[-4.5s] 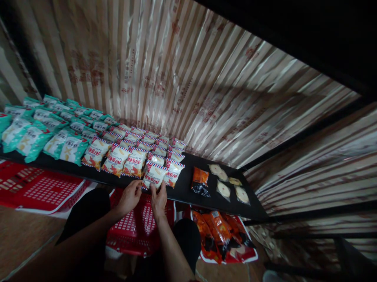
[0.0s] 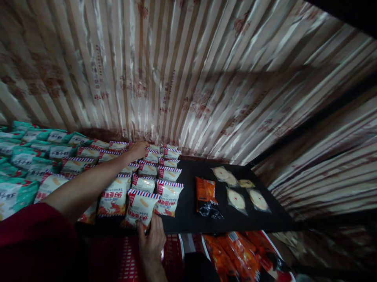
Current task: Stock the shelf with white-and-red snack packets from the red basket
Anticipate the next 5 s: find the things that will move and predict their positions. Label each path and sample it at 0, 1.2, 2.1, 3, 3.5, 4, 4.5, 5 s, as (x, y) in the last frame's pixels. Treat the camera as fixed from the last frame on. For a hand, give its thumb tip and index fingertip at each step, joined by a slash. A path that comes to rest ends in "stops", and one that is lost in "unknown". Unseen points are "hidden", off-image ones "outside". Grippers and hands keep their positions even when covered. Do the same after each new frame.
white-and-red snack packet: (140, 208) (141, 205) (142, 204) (147, 197) (143, 194) (142, 196) stops
left hand: (146, 149)/(148, 147) (144, 159)/(147, 157) (142, 176)/(141, 178) (140, 169)/(142, 170) (138, 169)/(138, 172) (140, 192)/(139, 192) (139, 185)/(141, 187) (140, 185)/(141, 187)
right hand: (141, 222)/(147, 213) (140, 221)/(146, 213) (139, 222)/(146, 214) (141, 217)/(151, 207) (139, 213)/(146, 203) (140, 214)/(148, 200) (153, 228)/(163, 212) (161, 213)/(174, 199)

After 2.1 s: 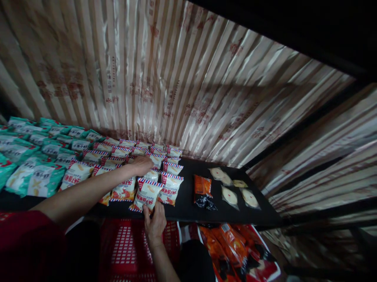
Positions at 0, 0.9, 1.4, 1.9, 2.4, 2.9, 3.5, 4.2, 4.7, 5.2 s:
white-and-red snack packet: (147, 195) (151, 189) (147, 187) stops
left hand: (150, 169)/(149, 171) (148, 163)/(150, 164) (147, 163)/(147, 165) (149, 180)/(148, 180) (148, 175)/(149, 177) (149, 175)/(149, 177) (139, 213)/(148, 202) (143, 209)/(148, 195) (150, 203)/(154, 190) unknown
right hand: (147, 206)/(152, 201) (149, 201)/(156, 195) (146, 199)/(152, 192) (147, 199)/(154, 189) (159, 209)/(167, 197) (165, 200)/(176, 190) (161, 200)/(176, 190) (158, 197)/(172, 186) (161, 191)/(174, 179) (161, 188)/(170, 177)

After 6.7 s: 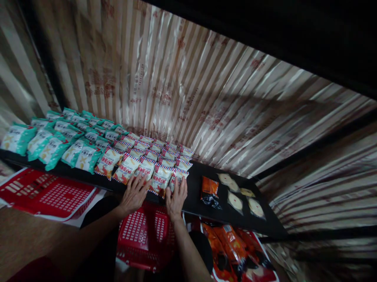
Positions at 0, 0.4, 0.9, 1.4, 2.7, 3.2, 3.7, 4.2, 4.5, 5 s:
left hand: (148, 192)/(151, 180) (120, 184)/(128, 174) (125, 181)/(130, 171) (125, 180)/(129, 169) (108, 192)/(112, 180) (113, 170)/(115, 158) (115, 171)/(116, 158) unknown
right hand: (169, 188)/(177, 177) (147, 187)/(149, 175) (134, 174)/(136, 164) (133, 172)/(135, 164) (123, 175)/(124, 164) (124, 175)/(124, 163) (123, 175)/(124, 163) (123, 175)/(124, 162) (124, 176)/(125, 164) (124, 178)/(125, 166)

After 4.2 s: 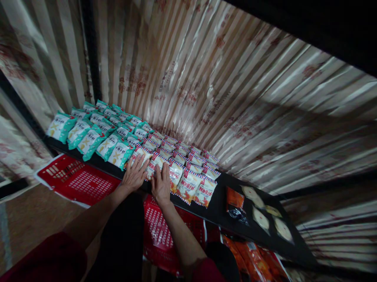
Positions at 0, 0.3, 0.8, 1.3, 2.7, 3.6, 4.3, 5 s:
right hand: (155, 177)/(157, 165) (155, 178)/(157, 166) (156, 180)/(157, 168) (157, 180)/(159, 168) (162, 185)/(163, 173) (159, 186)/(160, 174) (159, 189)/(159, 173) (156, 201)/(157, 184)

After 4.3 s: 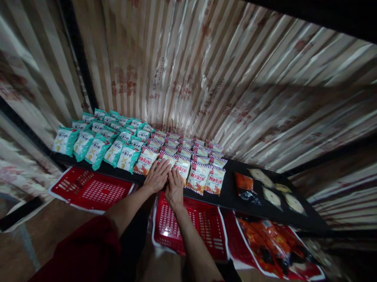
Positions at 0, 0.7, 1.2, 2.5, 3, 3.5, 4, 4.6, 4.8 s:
right hand: (170, 186)/(168, 171) (170, 197)/(168, 181) (171, 201)/(168, 185) (172, 183)/(171, 171) (172, 181)/(172, 168) (171, 179)/(171, 167) (169, 179)/(170, 166) (164, 175)/(165, 163) (151, 169)/(149, 155)

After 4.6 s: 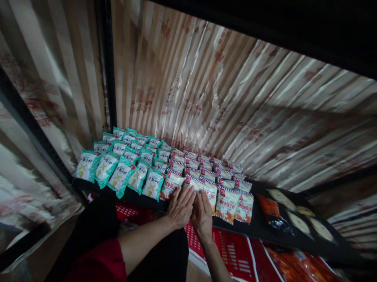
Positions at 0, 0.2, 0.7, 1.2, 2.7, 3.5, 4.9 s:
left hand: (194, 207)/(196, 193) (172, 196)/(176, 184) (128, 184)/(132, 171) (126, 185)/(131, 173) (97, 158)/(95, 146) (106, 142)/(109, 141) (122, 137)/(126, 134)
right hand: (196, 206)/(198, 193) (182, 199)/(182, 185) (149, 184)/(145, 171) (147, 184)/(143, 172) (103, 147)/(102, 140) unknown

